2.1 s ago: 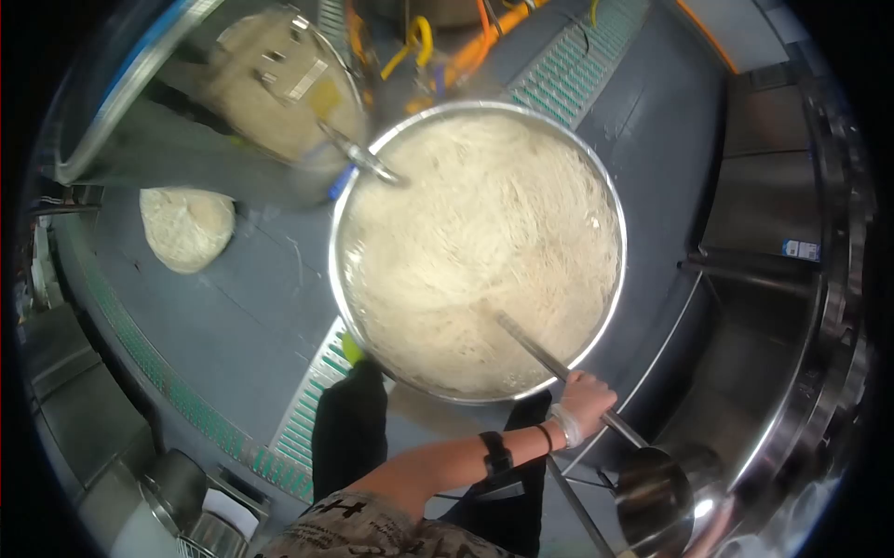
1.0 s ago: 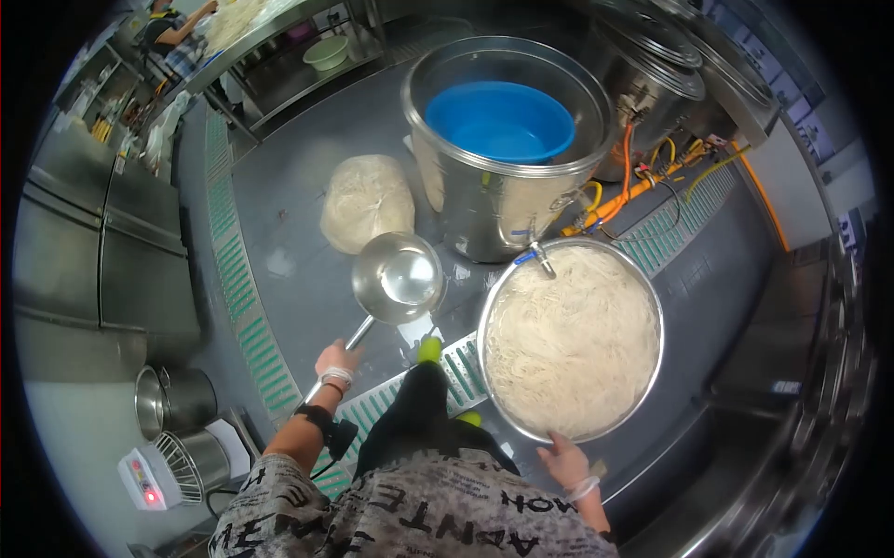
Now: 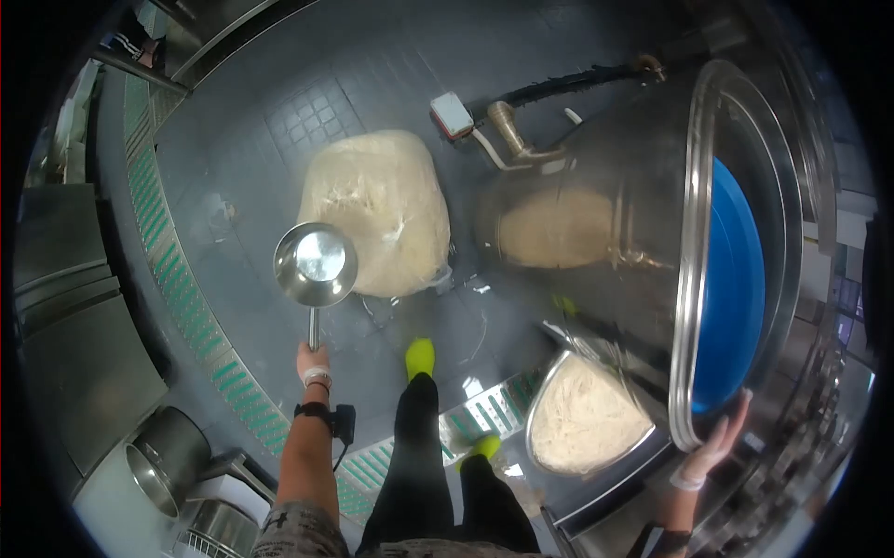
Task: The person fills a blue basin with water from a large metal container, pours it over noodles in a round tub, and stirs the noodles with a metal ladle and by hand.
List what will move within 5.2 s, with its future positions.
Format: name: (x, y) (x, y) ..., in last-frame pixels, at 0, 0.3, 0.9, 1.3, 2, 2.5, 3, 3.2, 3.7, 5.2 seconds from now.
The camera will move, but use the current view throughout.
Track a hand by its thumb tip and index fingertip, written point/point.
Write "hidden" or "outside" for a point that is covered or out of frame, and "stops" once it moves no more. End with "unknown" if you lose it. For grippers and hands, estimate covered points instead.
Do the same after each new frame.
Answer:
long-handled metal ladle: (316, 268) (278, 287) (306, 326) (453, 368) (453, 368) (453, 368) (453, 368) (453, 368) (453, 368) hidden
blue plastic basin: (726, 286) (726, 286) (726, 286) (726, 286) (706, 283) (657, 283) (662, 269) (653, 257) (774, 269) (696, 491)
left hand: (323, 345)/(313, 348) (319, 340)/(314, 345) (350, 339)/(353, 343) (404, 269)/(395, 253) (588, 213)/(586, 200) (559, 186)/(556, 184) (581, 181)/(574, 179) (581, 178)/(575, 172) (740, 153)/(737, 144) (771, 449)/(762, 441)
right hand: (729, 419)/(745, 395) (732, 423)/(748, 401) (727, 417)/(740, 393) (716, 417)/(746, 392) (753, 326)/(759, 308) (724, 314)/(716, 313) (715, 297)/(707, 299) (703, 290)/(697, 292) (778, 326)/(769, 326) (627, 510)/(619, 508)

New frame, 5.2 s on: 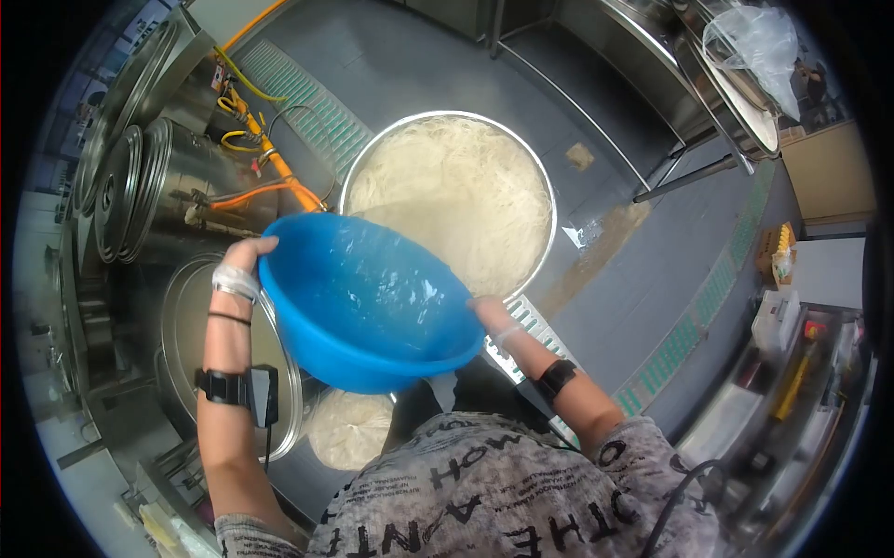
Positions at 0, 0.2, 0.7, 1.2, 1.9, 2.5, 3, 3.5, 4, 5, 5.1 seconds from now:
blue plastic basin: (369, 303) (356, 285) (270, 306) (211, 393) (270, 365) (214, 381) (245, 435) (418, 382) (395, 343) (572, 299) (579, 272)
left hand: (272, 238)/(282, 240) (289, 172)/(288, 181) (151, 277)/(163, 273) (160, 415)/(166, 410) (243, 397)/(247, 397) (199, 429)/(193, 419) (188, 469)/(181, 450) (314, 387)/(314, 373) (327, 267)/(323, 273) (419, 424)/(410, 424) (425, 437)/(417, 439)
right hand: (466, 303)/(466, 311) (451, 307)/(449, 315) (392, 279)/(395, 282) (253, 340)/(259, 340) (284, 303)/(286, 299) (238, 324)/(249, 317) (299, 390)/(306, 373) (519, 347)/(520, 347) (472, 340)/(474, 343) (600, 318)/(602, 317) (606, 295)/(612, 290)

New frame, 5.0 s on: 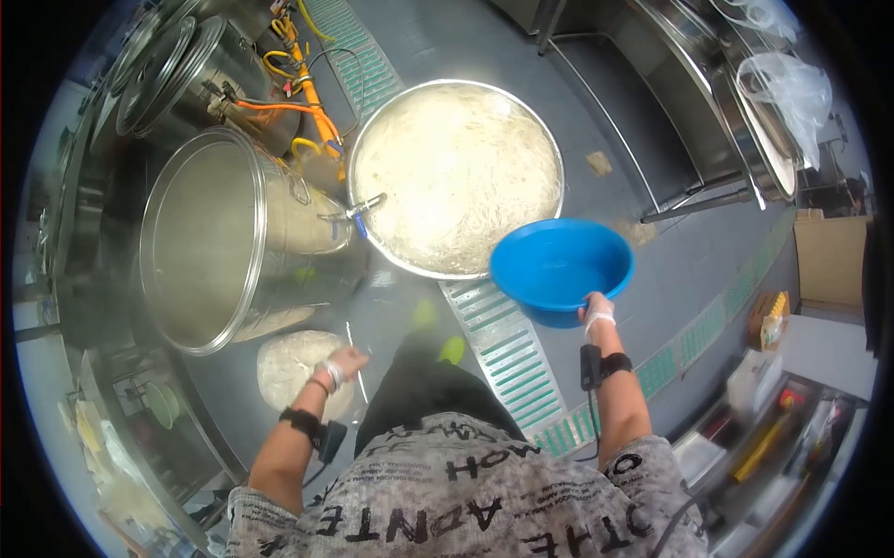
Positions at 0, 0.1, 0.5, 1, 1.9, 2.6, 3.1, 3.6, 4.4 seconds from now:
blue plastic basin: (562, 269) (575, 244) (514, 163) (497, 152) (577, 134) (490, 156) (503, 90) (463, 114) (559, 118)
left hand: (370, 357)/(361, 358) (372, 377)/(364, 380) (399, 365)/(388, 371) (431, 358)/(417, 363) (540, 311)/(516, 317) (522, 325)/(503, 323) (521, 304)/(505, 307) (526, 301)/(522, 304) (581, 265)/(572, 267)
right hand: (587, 295)/(589, 296) (597, 272)/(604, 272) (532, 205)/(540, 176) (511, 185)/(520, 158) (606, 167)/(610, 155) (530, 169)/(532, 169) (541, 105)/(547, 87) (491, 130)/(472, 119) (597, 119)/(591, 105)

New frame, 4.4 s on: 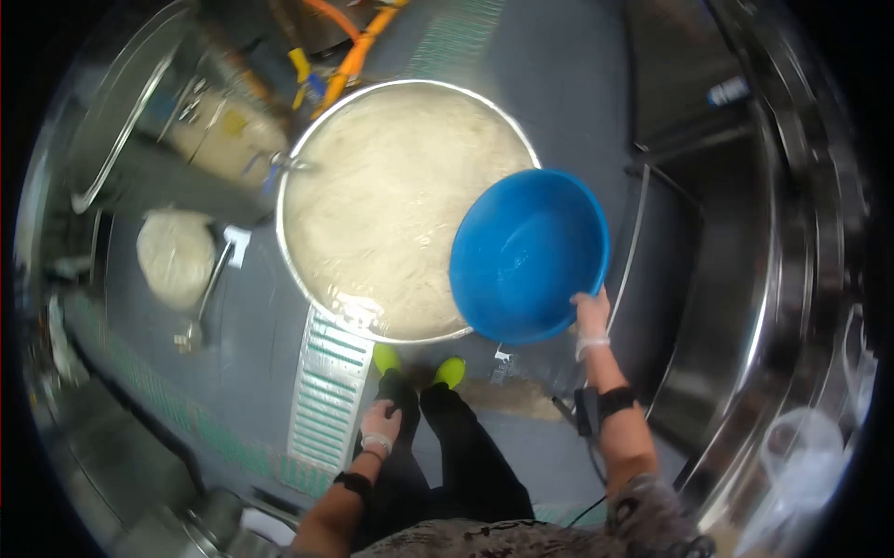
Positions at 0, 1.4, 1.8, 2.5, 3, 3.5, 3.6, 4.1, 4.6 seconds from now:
long-handled metal ladle: (193, 328) (190, 331) (195, 328) (268, 303) (417, 322) (598, 244) (618, 234) (604, 196) (555, 136)
blue plastic basin: (529, 255) (228, 375) stops
left hand: (396, 412)/(388, 405) (208, 296)/(204, 294) (214, 302)/(214, 299) (179, 287)/(184, 294) (329, 200)/(332, 221) (521, 148)/(531, 168) (551, 151)/(555, 172) (548, 157)/(555, 166) (513, 131)/(508, 124)
right hand: (577, 297)/(591, 273) (261, 344)/(270, 340) (320, 354)/(334, 355) (322, 364)/(359, 321) (418, 407)/(504, 339) (621, 293)/(643, 256) (644, 272)/(658, 235) (635, 182)/(627, 154) (582, 142)/(577, 110)

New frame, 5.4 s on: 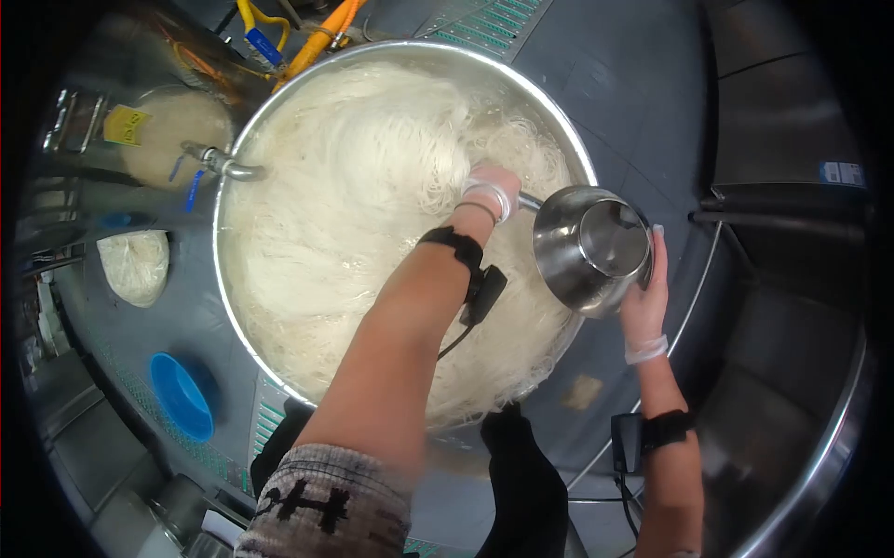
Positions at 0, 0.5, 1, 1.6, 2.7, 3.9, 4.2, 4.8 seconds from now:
long-handled metal ladle: (587, 246) (537, 359) (677, 341) (557, 290) (541, 508) (317, 440) (348, 459) (372, 464)
loose white noodles: (391, 230) (391, 230) (391, 230) (391, 230) (391, 230) (361, 245) (365, 245) (382, 241)
left hand: (507, 198)/(504, 193) (446, 296)/(442, 300) (626, 261)/(618, 260) (490, 233)/(490, 227) (478, 411)/(477, 411) (274, 406)/(274, 407) (297, 415)/(298, 416) (321, 418)/(321, 421)
right hand: (638, 279)/(657, 230) (630, 426)/(644, 351) (704, 425)/(745, 355) (593, 337)/(619, 285) outside/(625, 538) (339, 208)/(336, 186) (433, 285)/(429, 253) (393, 195)/(413, 180)

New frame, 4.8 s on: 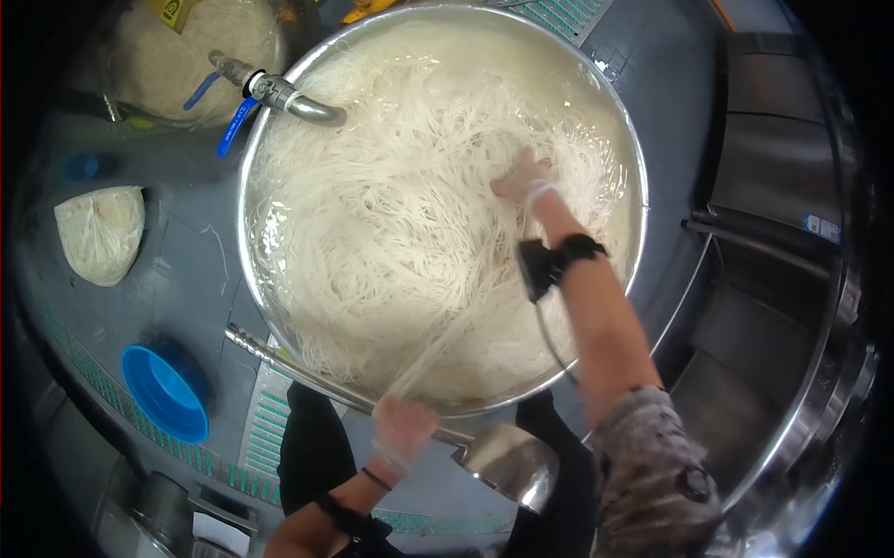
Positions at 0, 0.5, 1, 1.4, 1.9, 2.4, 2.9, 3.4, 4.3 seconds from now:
long-handled metal ladle: (494, 458) (491, 456) (552, 490) (535, 479) (594, 455) (727, 336) (646, 261) (579, 295) (604, 460)
loose white noodles: (447, 216) (492, 234) (603, 293) (462, 228) (452, 209) stops
left hand: (420, 421)/(421, 424) (420, 429)/(422, 430) (477, 461)/(479, 460) (454, 440)/(457, 437) (510, 384)/(517, 384) (666, 267)/(663, 269) (586, 224)/(580, 214) (513, 245)/(510, 232) (567, 416)/(560, 413)
right hand: (500, 177)/(518, 164) (650, 295)/(630, 280) (799, 463)/(793, 400) (579, 335)/(574, 298) (666, 470)/(648, 419) (734, 394)/(788, 353) (683, 307)/(711, 253) (610, 334)/(630, 299) (625, 481)/(638, 456)

